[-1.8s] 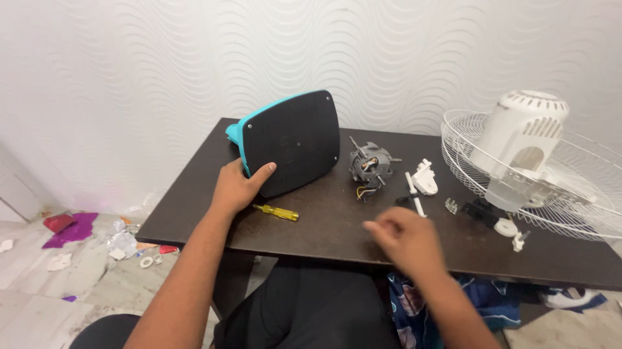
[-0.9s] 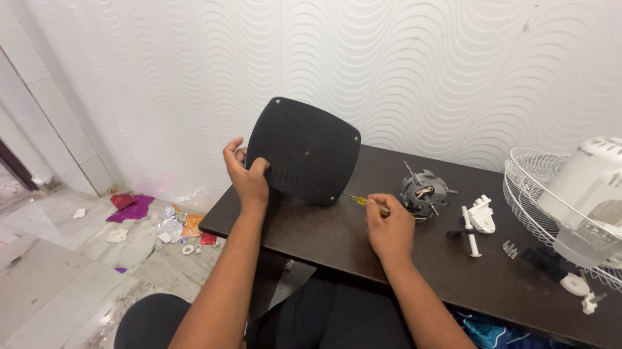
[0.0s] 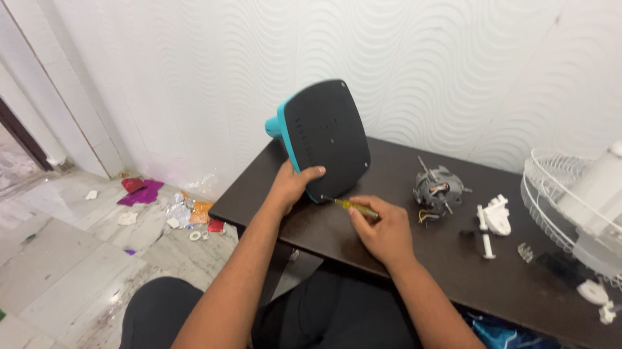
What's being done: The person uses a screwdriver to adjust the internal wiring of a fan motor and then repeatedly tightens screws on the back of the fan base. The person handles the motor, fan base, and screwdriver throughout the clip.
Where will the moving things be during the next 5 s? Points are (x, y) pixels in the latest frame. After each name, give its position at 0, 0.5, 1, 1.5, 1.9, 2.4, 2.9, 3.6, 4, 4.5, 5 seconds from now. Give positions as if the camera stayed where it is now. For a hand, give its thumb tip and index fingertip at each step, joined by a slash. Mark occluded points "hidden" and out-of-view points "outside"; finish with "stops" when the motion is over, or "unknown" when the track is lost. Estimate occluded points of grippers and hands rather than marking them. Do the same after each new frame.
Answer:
teal and black fan base: (324, 140) (337, 144) (337, 147) (339, 143) stops
yellow screwdriver: (351, 207) (344, 211) (339, 213) (341, 208) (342, 210) (350, 216) (355, 215) (371, 221) (367, 218) (366, 217) (363, 212)
left hand: (321, 170)/(317, 157) (328, 178)/(322, 156) (331, 183)/(323, 165) (331, 180)/(323, 160) stops
right hand: (352, 211)/(353, 201) (344, 216)/(340, 202) (341, 224)/(340, 210) (342, 214)/(349, 212) (339, 220)/(345, 208) (340, 217)/(349, 214) (343, 211)/(352, 211) (343, 218)/(346, 211) (346, 214)/(351, 212) (350, 214)/(354, 213) (352, 208)/(353, 206)

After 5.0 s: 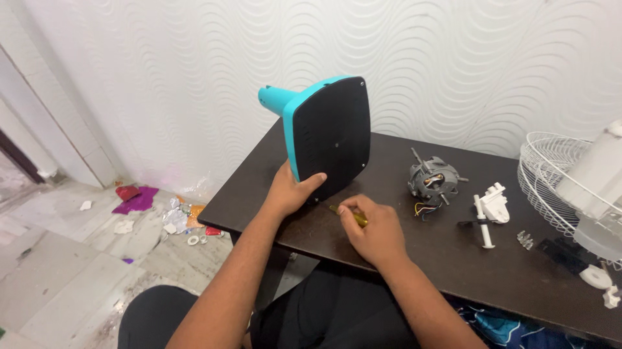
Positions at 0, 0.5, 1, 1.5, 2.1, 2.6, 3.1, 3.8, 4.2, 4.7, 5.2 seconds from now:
yellow screwdriver: (345, 212) (332, 216) (319, 222) stops
small silver screw: (317, 200) (316, 202) hidden hidden hidden hidden hidden hidden (324, 203) (350, 202) hidden
right hand: (342, 207)/(343, 204) (332, 217)/(336, 211) (317, 204)/(324, 207) (321, 206)/(328, 209) (321, 204)/(328, 206) (319, 204)/(327, 208) (319, 204)/(327, 207) (320, 207)/(327, 207) (325, 203)/(331, 203) (350, 201)/(351, 199) (444, 250)/(442, 242)

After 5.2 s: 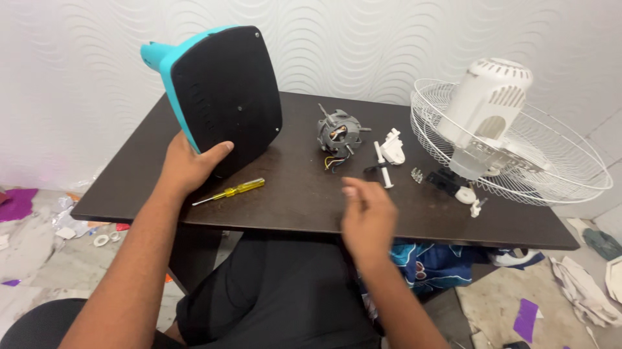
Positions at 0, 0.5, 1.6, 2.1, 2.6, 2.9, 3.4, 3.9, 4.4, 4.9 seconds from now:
left hand: (227, 146)/(213, 125) (229, 144)/(215, 127) (230, 146)/(216, 137) (232, 149)/(218, 139) (231, 146)/(217, 135) (230, 145)/(216, 131) (229, 146)/(215, 134) (229, 144)/(217, 132) (229, 146)/(215, 133) (226, 144)/(211, 133)
right hand: (351, 187)/(349, 180) (433, 185)/(438, 185) (414, 227)/(422, 209) (411, 217)/(423, 198) (405, 208)/(423, 187) (404, 214)/(422, 193) (408, 204)/(436, 187) (411, 203)/(430, 186) (412, 206)/(428, 187) (414, 214)/(431, 192)

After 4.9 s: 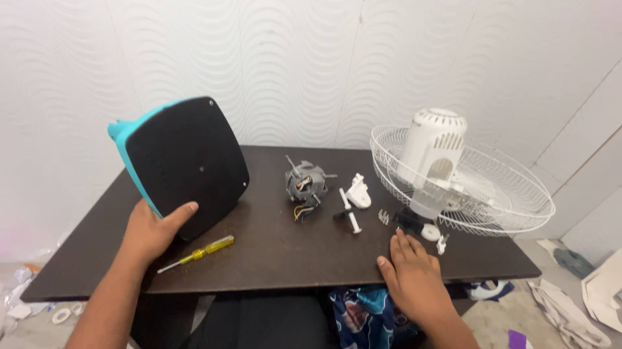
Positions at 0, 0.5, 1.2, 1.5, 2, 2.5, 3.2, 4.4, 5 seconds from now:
teal and black fan base: (184, 166) (183, 166) (186, 171) (183, 171) (185, 175) (178, 171) (157, 164) (173, 165) (193, 170)
yellow screwdriver: (198, 254) (198, 254) (198, 254) (198, 254) (198, 254) (198, 254) (236, 223) (235, 223) (228, 229)
left hand: (192, 206)/(178, 195) (191, 207)/(180, 200) (193, 210)/(179, 200) (182, 208)/(175, 190) (181, 205)/(160, 182) (173, 199)/(147, 187) (143, 187)/(108, 178) (143, 196)/(116, 165) (178, 197)/(147, 168)
right hand: (383, 261)/(396, 237) (377, 255)/(391, 229) (375, 256)/(387, 231) (385, 254)/(387, 234) (333, 269)/(331, 256) (223, 257)/(221, 239) (233, 226)/(232, 217) (234, 226)/(230, 217) (228, 230)/(224, 225)

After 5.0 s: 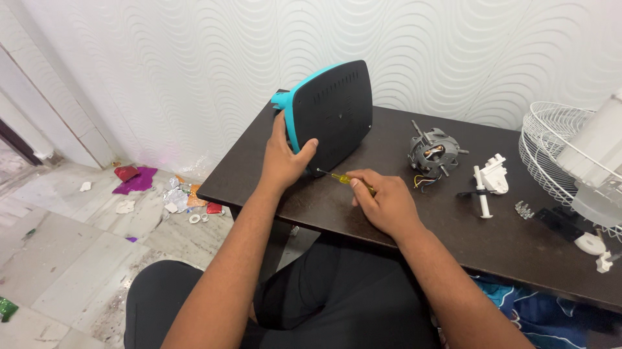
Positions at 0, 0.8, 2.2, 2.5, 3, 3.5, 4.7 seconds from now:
teal and black fan base: (329, 116) (330, 116) (330, 119) (331, 119) (346, 125) (341, 119) (342, 120)
left hand: (312, 140)/(291, 108) (316, 149)/(309, 133) (317, 151)/(307, 139) (321, 152)/(309, 138) (324, 158)/(315, 144) (324, 155)/(314, 143) (324, 156)/(313, 148)
right hand: (354, 181)/(348, 175) (354, 176)/(346, 171) (354, 175)/(347, 174) (347, 182)/(347, 176) (343, 192)/(341, 178) (347, 184)/(344, 181) (339, 189)/(341, 179)

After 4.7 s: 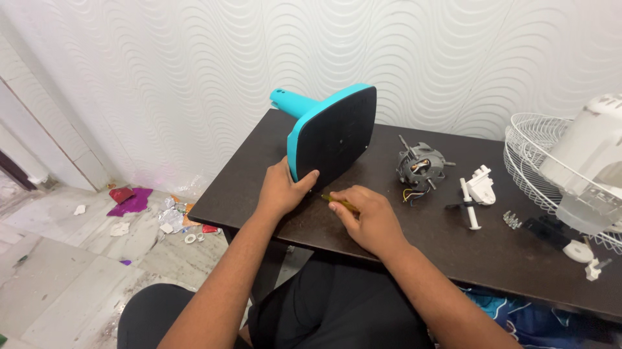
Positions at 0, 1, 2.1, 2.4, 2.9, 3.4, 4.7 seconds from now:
yellow screwdriver: (335, 201) (337, 202) (341, 205) (339, 204) (340, 204) (341, 202) (321, 215)
right hand: (332, 205)/(334, 195) (333, 206)/(334, 198) (339, 201)/(339, 197) (335, 207)/(335, 198) (336, 206)/(337, 192) (338, 202)/(342, 194) (319, 200)/(327, 199)

